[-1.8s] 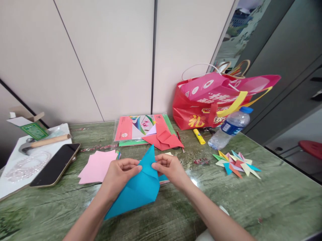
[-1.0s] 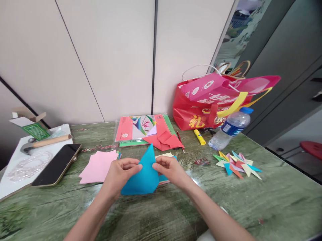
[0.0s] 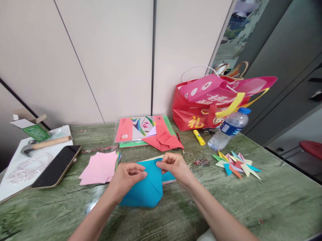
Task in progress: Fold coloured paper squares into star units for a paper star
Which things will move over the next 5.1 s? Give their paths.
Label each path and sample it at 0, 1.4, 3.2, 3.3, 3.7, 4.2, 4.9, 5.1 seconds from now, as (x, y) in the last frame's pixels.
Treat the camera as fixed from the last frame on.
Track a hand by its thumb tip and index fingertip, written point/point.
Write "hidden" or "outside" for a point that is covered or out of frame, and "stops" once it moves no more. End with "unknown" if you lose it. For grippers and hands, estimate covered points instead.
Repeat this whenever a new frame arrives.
folded blue paper unit: (146, 186) (157, 202) (156, 144) (157, 143) (158, 145) stops
blue rectangular paper sheet: (168, 176) (168, 176) (168, 176) (168, 176) (168, 176) (168, 176) (150, 167) (155, 154)
left hand: (149, 173)/(146, 171) (151, 173)/(149, 176) (77, 152)/(67, 151) (77, 152)/(66, 153) (77, 152)/(62, 153) (112, 147)/(109, 140) (139, 169)/(140, 159) (136, 157)/(134, 151)
right hand: (156, 163)/(163, 165) (148, 176)/(150, 179) (167, 150)/(170, 147) (167, 150)/(171, 146) (162, 156)/(165, 141) (153, 190)/(148, 164) (153, 172)/(148, 173) (160, 158)/(156, 159)

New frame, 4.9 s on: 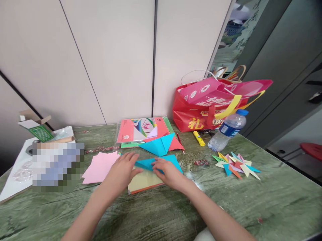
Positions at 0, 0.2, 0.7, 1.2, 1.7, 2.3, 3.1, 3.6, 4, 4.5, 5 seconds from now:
blue rectangular paper sheet: (152, 164) (156, 152) (149, 161) (155, 172) (157, 175) (159, 177) (159, 176) stops
left hand: (141, 169)/(142, 159) (138, 157)/(135, 151) (149, 160)/(148, 149) (155, 168)/(150, 156) (151, 163)/(149, 156) (151, 162)/(148, 159) (148, 161)/(149, 160) (149, 161)/(149, 161) (149, 161)/(150, 159) (149, 161)/(149, 159) (143, 158)/(143, 157)
right hand: (154, 172)/(149, 173) (161, 158)/(157, 159) (153, 173)/(149, 172) (150, 174)/(153, 168) (152, 170)/(155, 161) (153, 168)/(153, 163) (154, 167)/(154, 164) (155, 167)/(156, 165) stops

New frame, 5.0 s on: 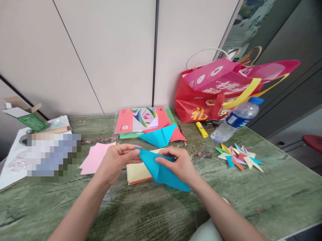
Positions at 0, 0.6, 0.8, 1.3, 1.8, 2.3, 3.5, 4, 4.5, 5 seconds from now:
left hand: (142, 151)/(141, 150) (142, 151)/(141, 151) (142, 151)/(141, 151) (142, 151)/(141, 152) (140, 151)/(141, 153) (143, 150)/(144, 148) (145, 152)/(144, 156) (152, 155)/(157, 160) (154, 155)/(154, 166) (158, 160)/(158, 173)
right hand: (156, 160)/(157, 157) (156, 160)/(156, 157) (156, 160)/(156, 157) (156, 160)/(156, 158) (157, 160)/(157, 157) (157, 160)/(156, 158) (157, 159)/(158, 159) (158, 158)/(158, 156) (158, 156)/(159, 154) (161, 152)/(163, 151)

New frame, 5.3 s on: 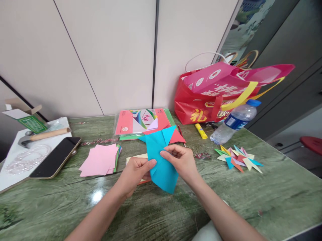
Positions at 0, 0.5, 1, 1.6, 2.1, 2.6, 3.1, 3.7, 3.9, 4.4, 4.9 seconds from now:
blue rectangular paper sheet: (162, 166) (162, 162) (159, 164) (142, 202) (129, 194) (143, 183) (156, 179) (156, 167) (151, 161) (137, 145) (143, 146)
left hand: (158, 161)/(155, 175) (159, 163)/(162, 176) (154, 157)/(152, 170) (150, 174)/(138, 178) (140, 172)/(126, 176) (147, 163)/(138, 173) (147, 164)/(139, 173) (153, 160)/(154, 169) (145, 150)/(146, 157) (125, 140)/(129, 140) (138, 145)/(139, 139)
right hand: (161, 153)/(163, 152) (164, 149)/(165, 149) (162, 151)/(164, 152) (152, 170)/(148, 172) (163, 158)/(161, 160) (155, 159)/(155, 156) (158, 154)/(162, 158) (163, 148)/(163, 150) (168, 143)/(165, 140) (154, 164)/(150, 159) (159, 157)/(159, 143)

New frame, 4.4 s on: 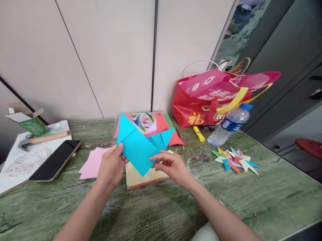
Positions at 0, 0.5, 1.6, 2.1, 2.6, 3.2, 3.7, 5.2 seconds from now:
blue rectangular paper sheet: (137, 147) (143, 148) (143, 151) (143, 152) (142, 151) (154, 150) (152, 152) (161, 173)
left hand: (126, 142)/(129, 143) (138, 147)/(139, 141) (135, 146)/(137, 145) (136, 148)/(136, 143) (135, 147)/(135, 144) (137, 183)/(151, 142) (146, 153)/(147, 147) (152, 158)/(150, 158)
right hand: (153, 165)/(150, 160) (158, 159)/(158, 145) (161, 167)/(152, 164) (157, 167)/(154, 164) (158, 162)/(151, 162) (154, 166)/(152, 166) (160, 159)/(157, 154) (156, 164)/(158, 159)

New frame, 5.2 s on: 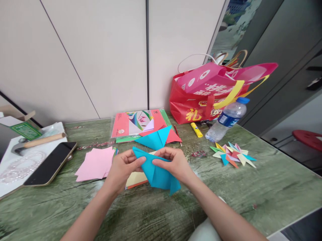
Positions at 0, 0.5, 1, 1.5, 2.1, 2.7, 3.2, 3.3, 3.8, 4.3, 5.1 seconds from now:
left hand: (147, 157)/(146, 157) (148, 159)/(146, 157) (148, 159)/(146, 156) (148, 159)/(146, 158) (141, 155)/(141, 156) (142, 155)/(141, 155) (141, 155)/(139, 156) (141, 155)/(139, 156) (139, 155)/(138, 155) stops

